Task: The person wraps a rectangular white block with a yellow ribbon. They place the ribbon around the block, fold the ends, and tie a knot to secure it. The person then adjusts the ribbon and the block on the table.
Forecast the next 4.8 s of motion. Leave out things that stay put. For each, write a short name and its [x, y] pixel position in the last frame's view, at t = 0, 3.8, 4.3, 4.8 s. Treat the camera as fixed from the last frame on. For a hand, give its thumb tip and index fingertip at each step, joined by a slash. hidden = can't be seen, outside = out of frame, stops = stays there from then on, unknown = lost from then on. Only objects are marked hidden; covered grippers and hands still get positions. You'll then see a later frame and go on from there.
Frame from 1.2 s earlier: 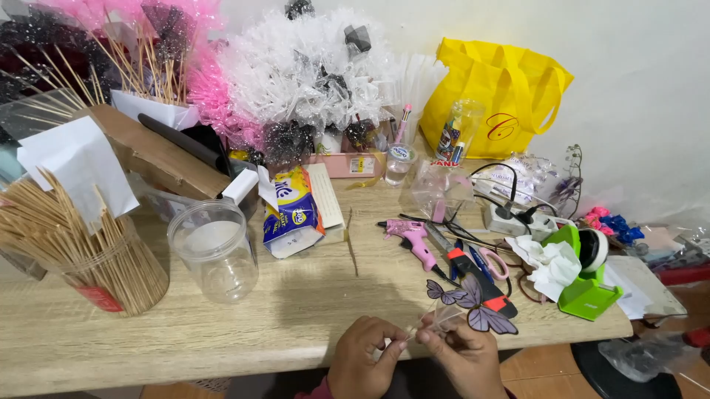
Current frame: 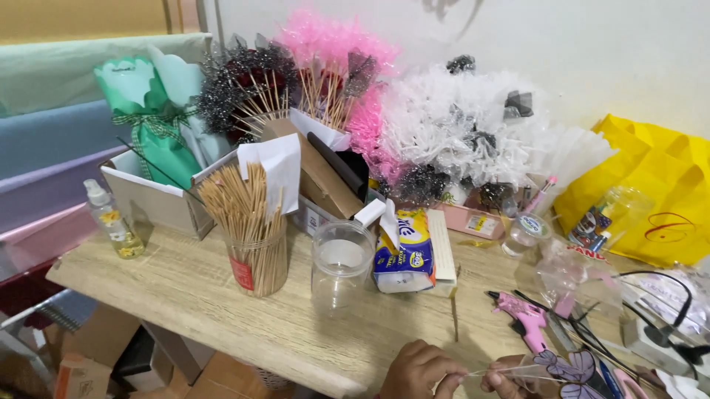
sheer yellow ribbon: [455, 284] [470, 263] [517, 285] [501, 370]
right hand: [493, 375]/[493, 366] [496, 231]/[499, 237] [532, 247]/[534, 260] [519, 376]/[514, 367]

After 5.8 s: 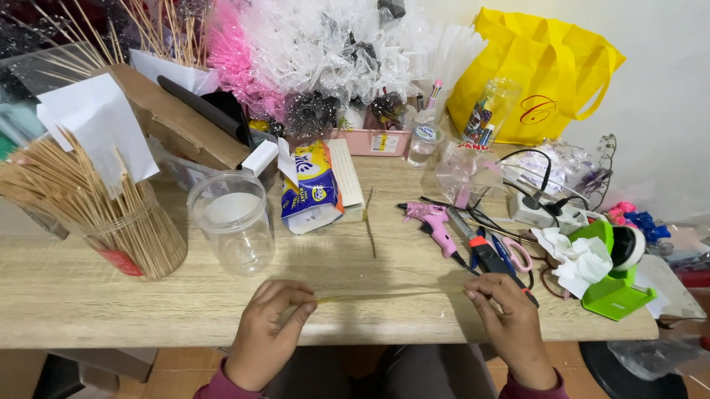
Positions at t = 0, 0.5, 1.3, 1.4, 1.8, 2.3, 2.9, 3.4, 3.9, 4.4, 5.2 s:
rectangular white block: [346, 175] [346, 175] [361, 170] [387, 171] [383, 267] [359, 286] [358, 289] [370, 297] [372, 296] [368, 283] [368, 283]
sheer yellow ribbon: [388, 294] [370, 285] [323, 278] [338, 280] [345, 299] [322, 299] [314, 279] [382, 267] [378, 264] [385, 266] [382, 276]
left hand: [313, 306]/[314, 309] [282, 288]/[278, 290] [251, 297]/[251, 309] [267, 298]/[268, 303] [321, 300]/[319, 308] [296, 302]/[290, 293] [327, 283]/[311, 261] [366, 282]/[355, 256] [362, 282]/[361, 278] [363, 282]/[361, 278] [371, 289]/[377, 287]
right hand: [472, 294]/[466, 285] [457, 285]/[454, 274] [362, 211]/[382, 175] [390, 214]/[410, 175] [395, 341]/[420, 297] [372, 370]/[393, 299] [387, 260]/[395, 229] [380, 283]/[380, 256] [385, 286]/[395, 253] [389, 295]/[393, 283] [391, 293]/[387, 291]

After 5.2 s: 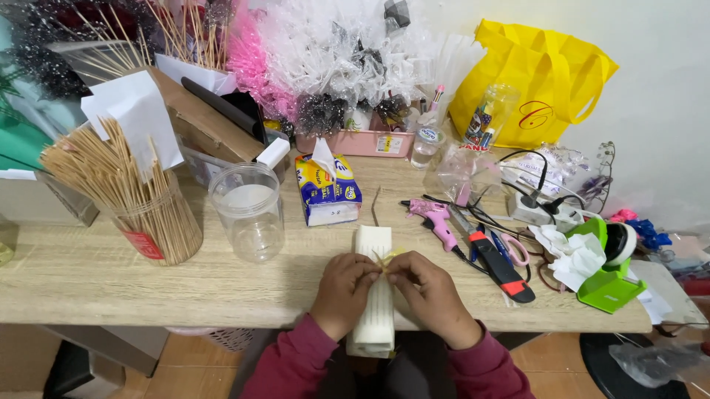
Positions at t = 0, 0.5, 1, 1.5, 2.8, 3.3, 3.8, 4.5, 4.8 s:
rectangular white block: [373, 293] [373, 293] [373, 293] [373, 293] [373, 293] [373, 293] [373, 293] [383, 296] [392, 295]
sheer yellow ribbon: [384, 262] [373, 238] [372, 242] [375, 245] [378, 248] [384, 241] [385, 255] [392, 253] [393, 260]
left hand: [374, 274]/[380, 273] [363, 259]/[363, 237] [359, 262]/[360, 242] [370, 253]/[360, 263] [361, 269]/[370, 259] [359, 270]/[368, 259] [362, 272]/[368, 254] [379, 265]/[384, 266] [383, 269]/[387, 265]
right hand: [392, 276]/[389, 274] [390, 218]/[389, 200] [368, 141]/[372, 128] [362, 150]/[367, 145] [445, 263]/[455, 238] [439, 267]/[443, 247] [406, 264]/[413, 254] [415, 266]/[415, 246] [406, 272]/[410, 253]

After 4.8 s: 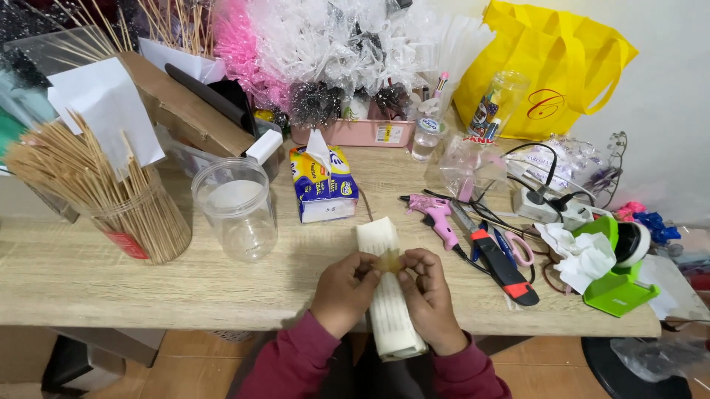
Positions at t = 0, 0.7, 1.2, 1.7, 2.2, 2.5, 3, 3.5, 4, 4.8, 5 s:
rectangular white block: [389, 290] [387, 283] [390, 300] [385, 300] [379, 305] [379, 304] [395, 296] stops
sheer yellow ribbon: [388, 262] [382, 282] [386, 281] [383, 282] [391, 282] [391, 279] [396, 281] [396, 278] stops
left hand: [377, 272]/[382, 267] [383, 281]/[390, 281] [391, 296]/[396, 284] [379, 282]/[392, 281] [384, 286]/[395, 287] [381, 281]/[392, 282] [380, 286]/[392, 280] [378, 279]/[386, 276] [381, 276]/[389, 275] [384, 276]/[388, 273] [378, 276]/[382, 273]
right hand: [402, 275]/[406, 255] [394, 288]/[392, 279] [394, 286]/[411, 254] [397, 288]/[417, 245] [399, 283]/[421, 235] [402, 283]/[423, 242] [414, 279]/[431, 259] [419, 278]/[431, 264] [420, 274]/[437, 253] [423, 274]/[433, 252] [423, 274]/[434, 258]

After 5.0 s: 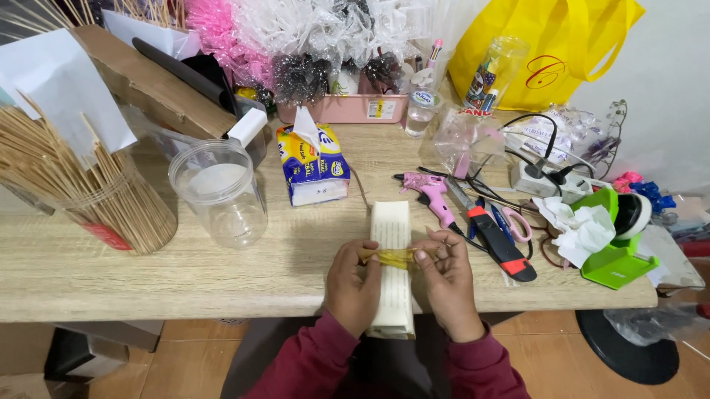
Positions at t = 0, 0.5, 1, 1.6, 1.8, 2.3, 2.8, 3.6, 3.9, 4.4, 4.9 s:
rectangular white block: [390, 270] [394, 270] [394, 269] [393, 268] [391, 267] [392, 269] [393, 267] [391, 258] [395, 243] stops
sheer yellow ribbon: [394, 257] [398, 258] [403, 259] [396, 256] [393, 255] [393, 257] [394, 259] [384, 253] [388, 245] stops
left hand: [373, 258]/[377, 256] [373, 258]/[381, 253] [388, 249]/[385, 259] [376, 247]/[380, 256] [369, 246]/[376, 252] [363, 253]/[367, 259] [363, 253]/[364, 266] [365, 221]/[369, 228] [365, 213]/[367, 222] [370, 208]/[372, 218] [364, 205]/[366, 211]
right hand: [419, 255]/[430, 238] [424, 257]/[434, 240] [421, 261]/[431, 244] [424, 259]/[432, 244] [423, 260]/[430, 244] [421, 259]/[432, 242] [422, 267]/[426, 247] [396, 280]/[400, 268] [398, 276]/[400, 267] [398, 273]/[398, 262] [398, 271]/[400, 270]

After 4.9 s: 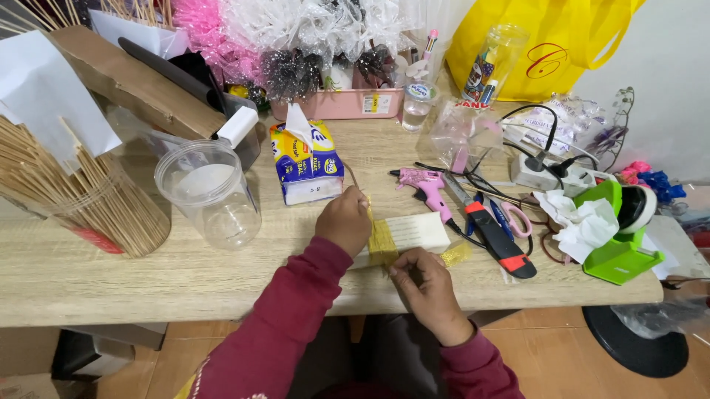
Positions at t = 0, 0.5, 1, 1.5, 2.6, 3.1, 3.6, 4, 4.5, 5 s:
sheer yellow ribbon: [456, 253] [456, 253] [456, 253] [456, 253] [456, 253] [456, 253] [456, 253] [456, 253] [456, 253] [439, 259]
left hand: [359, 203]/[361, 210] [354, 217]/[365, 211] [358, 212]/[366, 216] [357, 210]/[370, 211] [361, 216]/[375, 222] [364, 222]/[376, 220] [386, 280]/[376, 220] [396, 271]/[375, 227] [389, 260]/[374, 225] [385, 253]/[368, 220]
right hand: [393, 270]/[396, 269] [391, 269]/[394, 270] [390, 266]/[393, 266] [389, 263]/[393, 263] [389, 263]/[377, 247] [388, 262]/[377, 245] [388, 263]/[386, 242] [390, 266]/[399, 244] [396, 269]/[409, 245] [461, 257]/[467, 245]

